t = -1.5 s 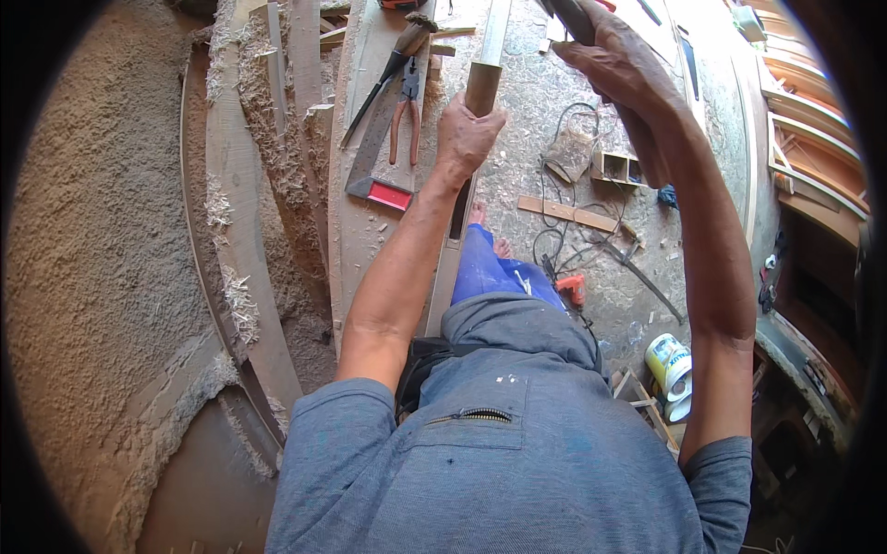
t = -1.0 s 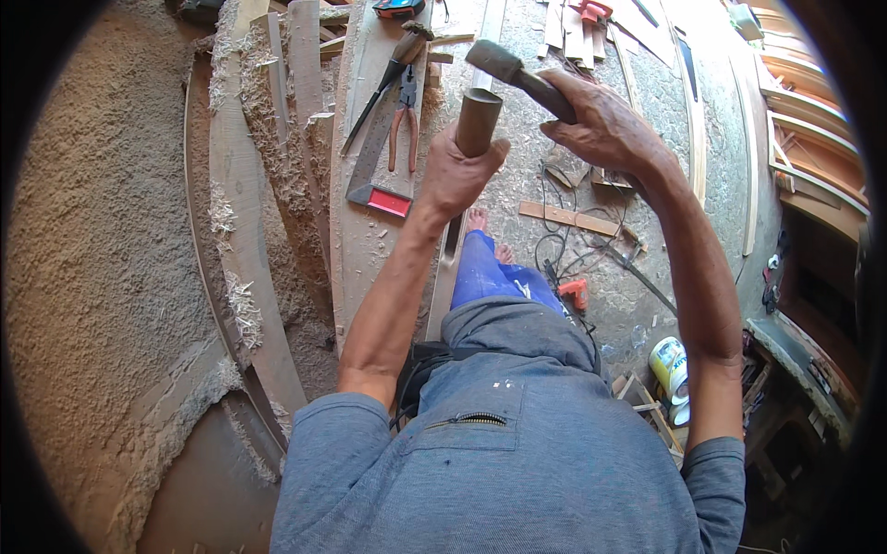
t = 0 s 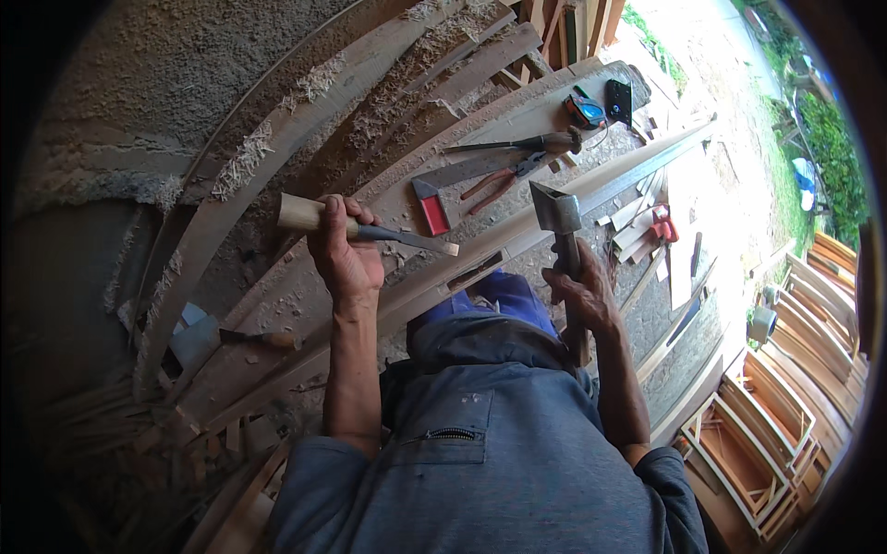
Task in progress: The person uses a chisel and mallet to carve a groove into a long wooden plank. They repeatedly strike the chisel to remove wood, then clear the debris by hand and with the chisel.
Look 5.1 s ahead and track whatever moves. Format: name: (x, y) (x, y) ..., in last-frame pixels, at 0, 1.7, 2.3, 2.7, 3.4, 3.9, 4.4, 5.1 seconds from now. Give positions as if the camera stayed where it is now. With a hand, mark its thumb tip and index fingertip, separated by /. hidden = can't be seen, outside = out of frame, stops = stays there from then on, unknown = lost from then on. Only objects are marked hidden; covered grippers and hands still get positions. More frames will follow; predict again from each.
wood-handled chisel: (363, 230) (470, 299) (429, 300) (430, 308) (428, 299) stops
wood-handled hatchet: (568, 259) (497, 193) (423, 237) (438, 227) (428, 227) (354, 276) (338, 286) (356, 289)
left hand: (328, 200)/(338, 200) (446, 278)/(439, 290) (390, 284)/(401, 295) (395, 291)/(399, 300) (393, 284)/(402, 296) (385, 287)/(398, 297) (382, 288)/(393, 294) (387, 292)/(405, 298)
right hand: (545, 271)/(553, 254) (499, 230)/(475, 204) (433, 276)/(401, 255) (446, 266)/(421, 242) (435, 264)/(406, 247) (360, 285)/(346, 299) (344, 301)/(333, 309) (364, 298)/(351, 317)

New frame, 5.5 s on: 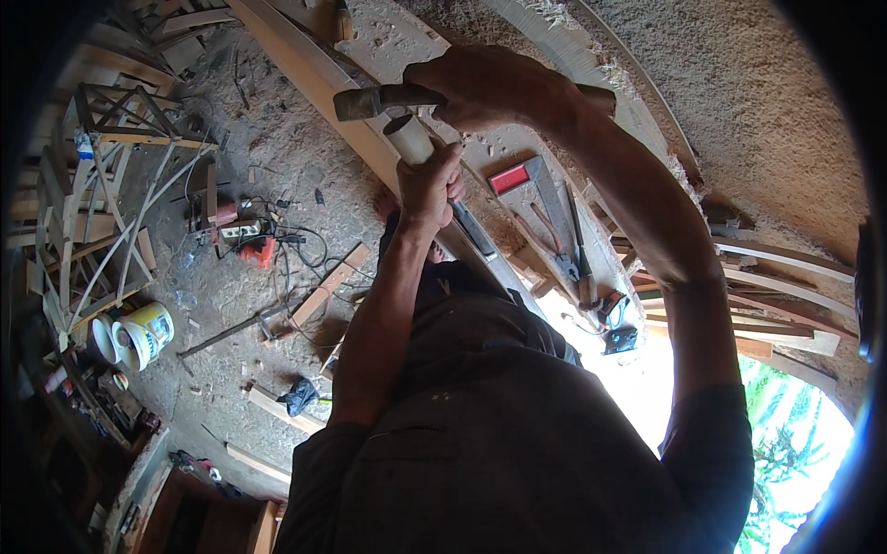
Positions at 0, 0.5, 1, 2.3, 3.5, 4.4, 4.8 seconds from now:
wood-handled chisel: (445, 191) (445, 253) (348, 230) (512, 291) (333, 225) (336, 278) (340, 282)
wood-handled hatchet: (455, 97) (523, 136) (487, 146) (493, 151) stops
long grooved wooden plank: (474, 238) (474, 238) (474, 238) (464, 237) (442, 263) (428, 266) (425, 261)
left hand: (459, 145)/(444, 156) (489, 262)/(483, 246) (373, 214)/(356, 203) (443, 213)/(446, 201) (367, 204)/(405, 200) (377, 242)/(413, 220) (386, 248)/(399, 230)
right hand: (448, 107)/(421, 89) (503, 143)/(505, 118) (467, 157)/(472, 136) (531, 286)/(537, 278) (343, 218)/(373, 248) (338, 271)/(377, 260) (347, 269)/(384, 252)

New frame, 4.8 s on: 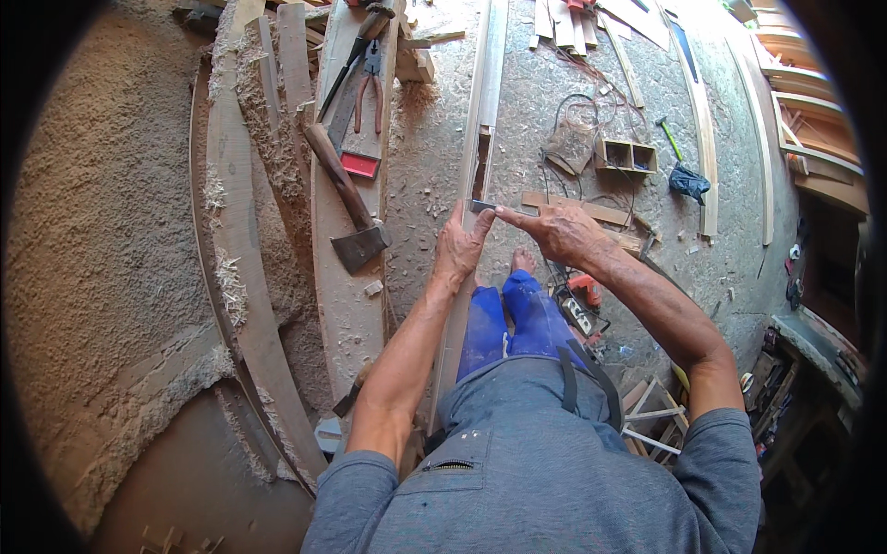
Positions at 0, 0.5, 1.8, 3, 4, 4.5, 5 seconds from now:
wood-handled chisel: (552, 226) (537, 235) (479, 282) (465, 238) (479, 279) (477, 255) (486, 297)
left hand: (495, 209)/(477, 203) (487, 209)/(469, 207) (476, 261)/(456, 223) (471, 258)/(456, 223) (475, 256)/(462, 223) (471, 254)/(473, 231) (490, 263)/(470, 228)
right hand: (537, 227)/(501, 206) (527, 232)/(493, 204) (476, 246)/(483, 215) (463, 191)/(481, 169) (474, 237)/(489, 211) (478, 217)/(495, 193) (481, 246)/(492, 222)

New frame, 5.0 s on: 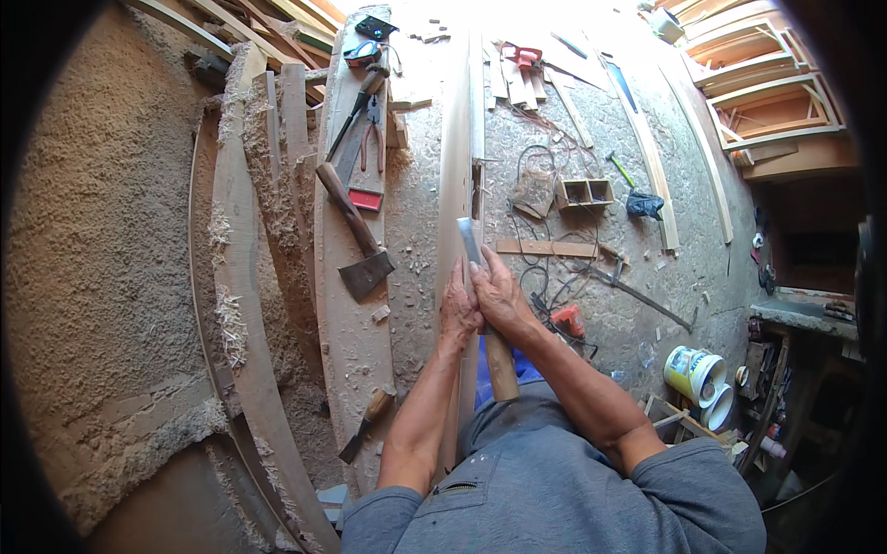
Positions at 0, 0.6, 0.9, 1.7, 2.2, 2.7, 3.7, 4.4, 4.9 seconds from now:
wood-handled chisel: (486, 305) (520, 281) (504, 273) (517, 268) (533, 237) (537, 210) (383, 221) (369, 286) (363, 200)
wood-handled hatchet: (356, 230) (356, 230) (356, 230) (356, 230) (356, 230) (356, 230) (356, 230) (360, 214) (414, 127)
left hand: (482, 282)/(460, 256) (475, 189)/(472, 189) (443, 163)/(448, 179) (478, 196)/(467, 198) (485, 171)/(467, 172) (459, 173)/(435, 166) (399, 199)/(362, 212) (363, 266)/(341, 300) (334, 200)/(330, 215)
right hand: (477, 257)/(482, 240) (515, 258)/(514, 244) (496, 251)/(505, 224) (512, 247)/(522, 223) (529, 216)/(534, 195) (532, 188)/(532, 170) (363, 221)/(366, 219) (364, 207)/(353, 214) (433, 126)/(417, 130)

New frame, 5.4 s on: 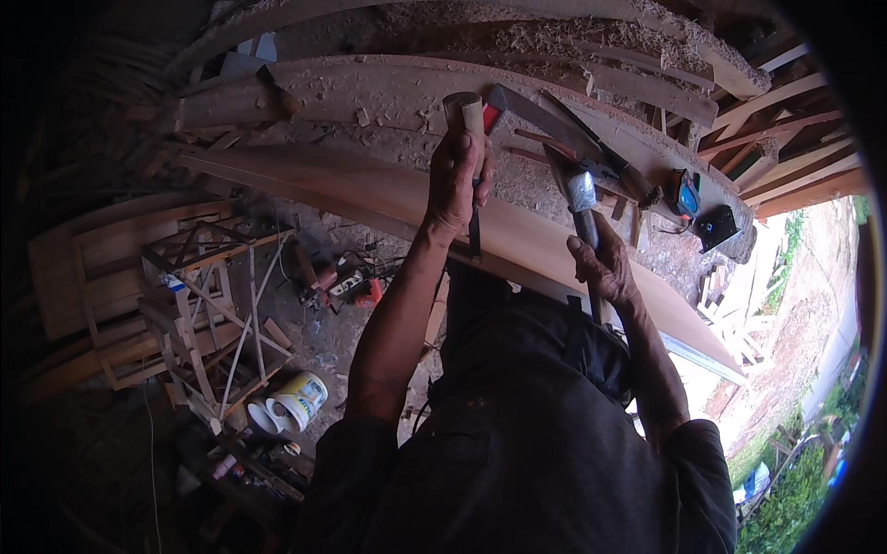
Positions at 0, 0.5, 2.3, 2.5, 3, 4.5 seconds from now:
wood-handled chisel: (471, 173) (485, 178) (497, 191) (499, 189) (501, 183) (428, 202)
wood-handled hatchet: (588, 233) (601, 235) (599, 138) (611, 123) (603, 140) (442, 93)
left hand: (465, 136)/(489, 141) (520, 158)/(505, 136) (533, 163)/(519, 139) (537, 162)/(526, 141) (540, 165)/(531, 142) (460, 219)/(450, 179)
right hand: (569, 242)/(573, 223) (578, 247)/(586, 229) (600, 134)/(582, 107) (599, 127)/(588, 94) (595, 153)/(581, 123) (457, 230)/(452, 202)

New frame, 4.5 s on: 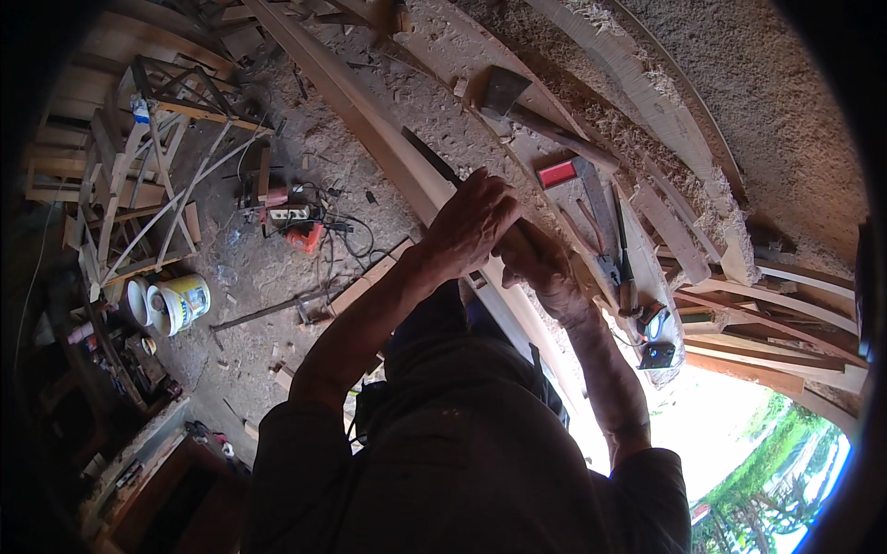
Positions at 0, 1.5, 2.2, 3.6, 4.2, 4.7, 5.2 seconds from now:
wood-handled chisel: (482, 208) (542, 342) (524, 338) (528, 341) (518, 328) (513, 325) (535, 295)
long grooved wooden plank: (468, 263) (460, 242) (457, 238) (462, 236) (457, 229) (459, 232) (466, 229)
left hand: (490, 237)/(516, 202) (518, 285)/(489, 266) (508, 279)/(484, 263) (515, 283)/(512, 274) (506, 277)/(483, 265) (510, 277)/(483, 260) (511, 286)/(505, 271)
right hand: (511, 255)/(501, 221) (561, 369)/(551, 344) (541, 362)/(536, 339) (549, 369)/(542, 344) (539, 359)/(532, 335) (536, 352)/(529, 327) (561, 343)/(547, 313)

